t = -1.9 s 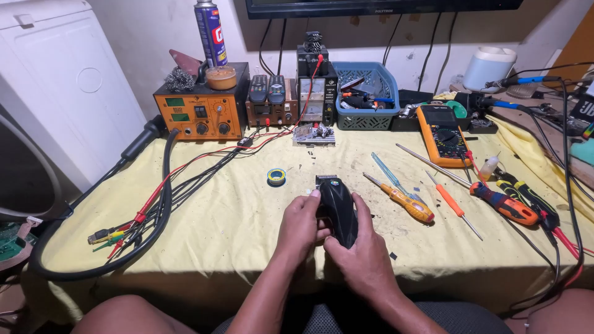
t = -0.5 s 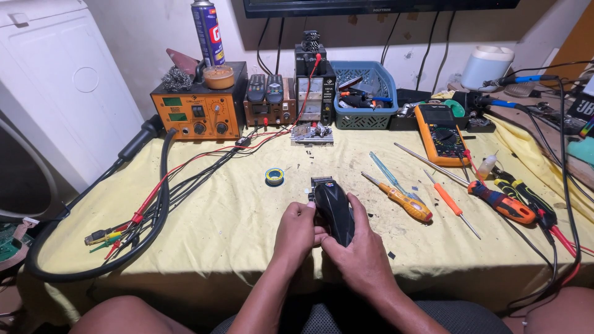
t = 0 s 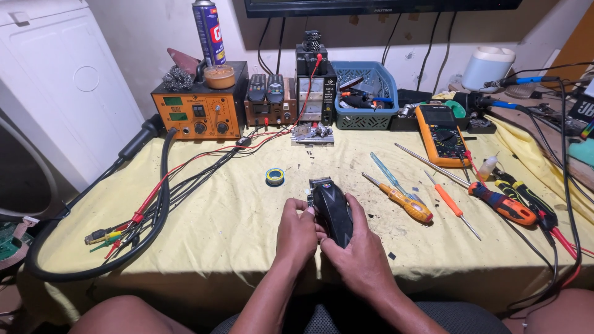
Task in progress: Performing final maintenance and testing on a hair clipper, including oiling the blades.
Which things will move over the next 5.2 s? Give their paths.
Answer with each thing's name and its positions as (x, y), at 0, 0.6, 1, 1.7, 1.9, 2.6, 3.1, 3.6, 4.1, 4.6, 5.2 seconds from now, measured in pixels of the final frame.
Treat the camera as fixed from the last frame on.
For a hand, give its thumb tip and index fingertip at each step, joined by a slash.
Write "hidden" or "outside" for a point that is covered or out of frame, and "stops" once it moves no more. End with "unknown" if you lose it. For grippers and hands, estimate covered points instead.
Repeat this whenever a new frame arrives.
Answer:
left hand: (309, 208)/(310, 211) (325, 191)/(308, 221) (327, 192)/(307, 218) (328, 192)/(307, 212) (327, 192)/(307, 212) (310, 193)/(308, 213) (326, 189)/(319, 216) (310, 198)/(315, 216) (317, 193)/(311, 214) (327, 194)/(306, 220) (327, 194)/(305, 212)

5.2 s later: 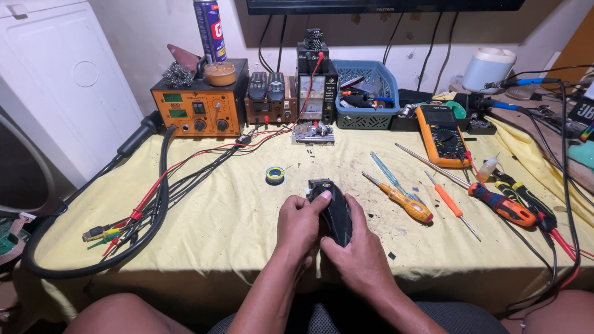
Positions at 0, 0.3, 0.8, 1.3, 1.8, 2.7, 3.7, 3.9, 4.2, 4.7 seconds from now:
left hand: (328, 193)/(305, 211) (316, 189)/(303, 210) (307, 196)/(306, 206) (309, 203)/(307, 208) (325, 191)/(309, 216) (308, 203)/(312, 211) (327, 189)/(309, 210) (326, 190)/(307, 213) (307, 195)/(309, 213) (305, 207)/(309, 214)

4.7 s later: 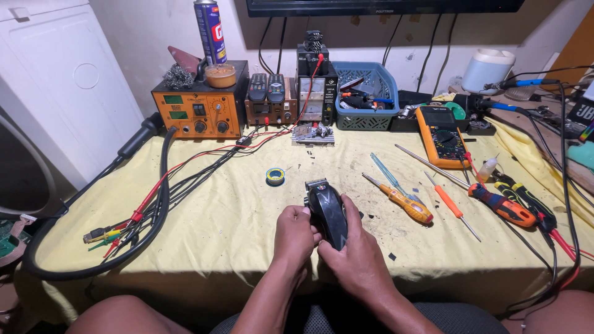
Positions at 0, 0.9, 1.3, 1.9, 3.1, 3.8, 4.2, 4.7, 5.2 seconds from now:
left hand: (305, 208)/(310, 215) (325, 190)/(302, 217) (324, 190)/(303, 216) (323, 190)/(303, 216) (306, 209)/(312, 218) (327, 193)/(304, 220) stops

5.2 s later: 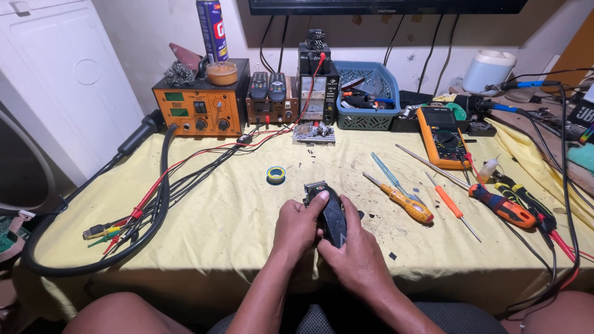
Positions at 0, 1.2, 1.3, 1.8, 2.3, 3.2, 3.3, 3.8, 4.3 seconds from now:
left hand: (325, 192)/(305, 214) (320, 187)/(307, 215) (321, 187)/(306, 217) (296, 194)/(307, 214) (306, 203)/(310, 210) (308, 207)/(314, 207) (324, 196)/(320, 212) (329, 200)/(325, 212) (329, 201)/(322, 216)

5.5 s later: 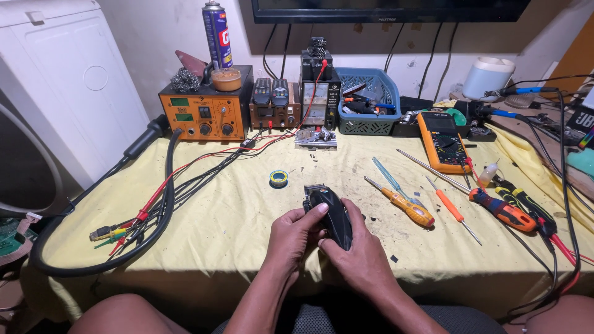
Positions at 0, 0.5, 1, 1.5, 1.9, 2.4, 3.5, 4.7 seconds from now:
left hand: (326, 205)/(319, 218) (326, 206)/(321, 215) (324, 206)/(318, 215) (324, 206)/(319, 217) (325, 206)/(318, 216) (325, 206)/(316, 218) (346, 194)/(343, 199) (334, 194)/(326, 202)
right hand: (327, 240)/(342, 201) (326, 250)/(343, 200) (326, 241)/(341, 201) (326, 247)/(342, 201) (327, 245)/(342, 200) (325, 240)/(342, 202) (332, 237)/(350, 188) (361, 229)/(345, 222)

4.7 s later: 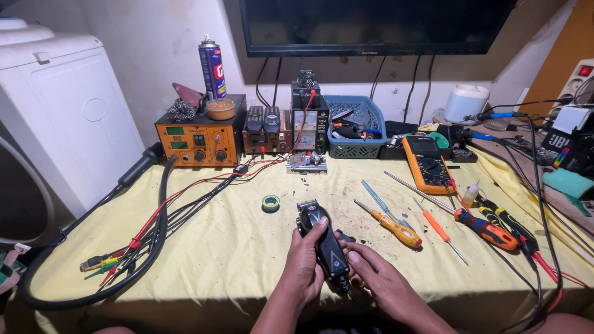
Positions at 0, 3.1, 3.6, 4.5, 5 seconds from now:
black hair clipper: (324, 244) (320, 243) (320, 241) (333, 243) (381, 230)
left hand: (325, 219)/(317, 227) (298, 211)/(328, 232) (301, 209)/(322, 225) (320, 214)/(330, 223) (336, 212)/(337, 212)

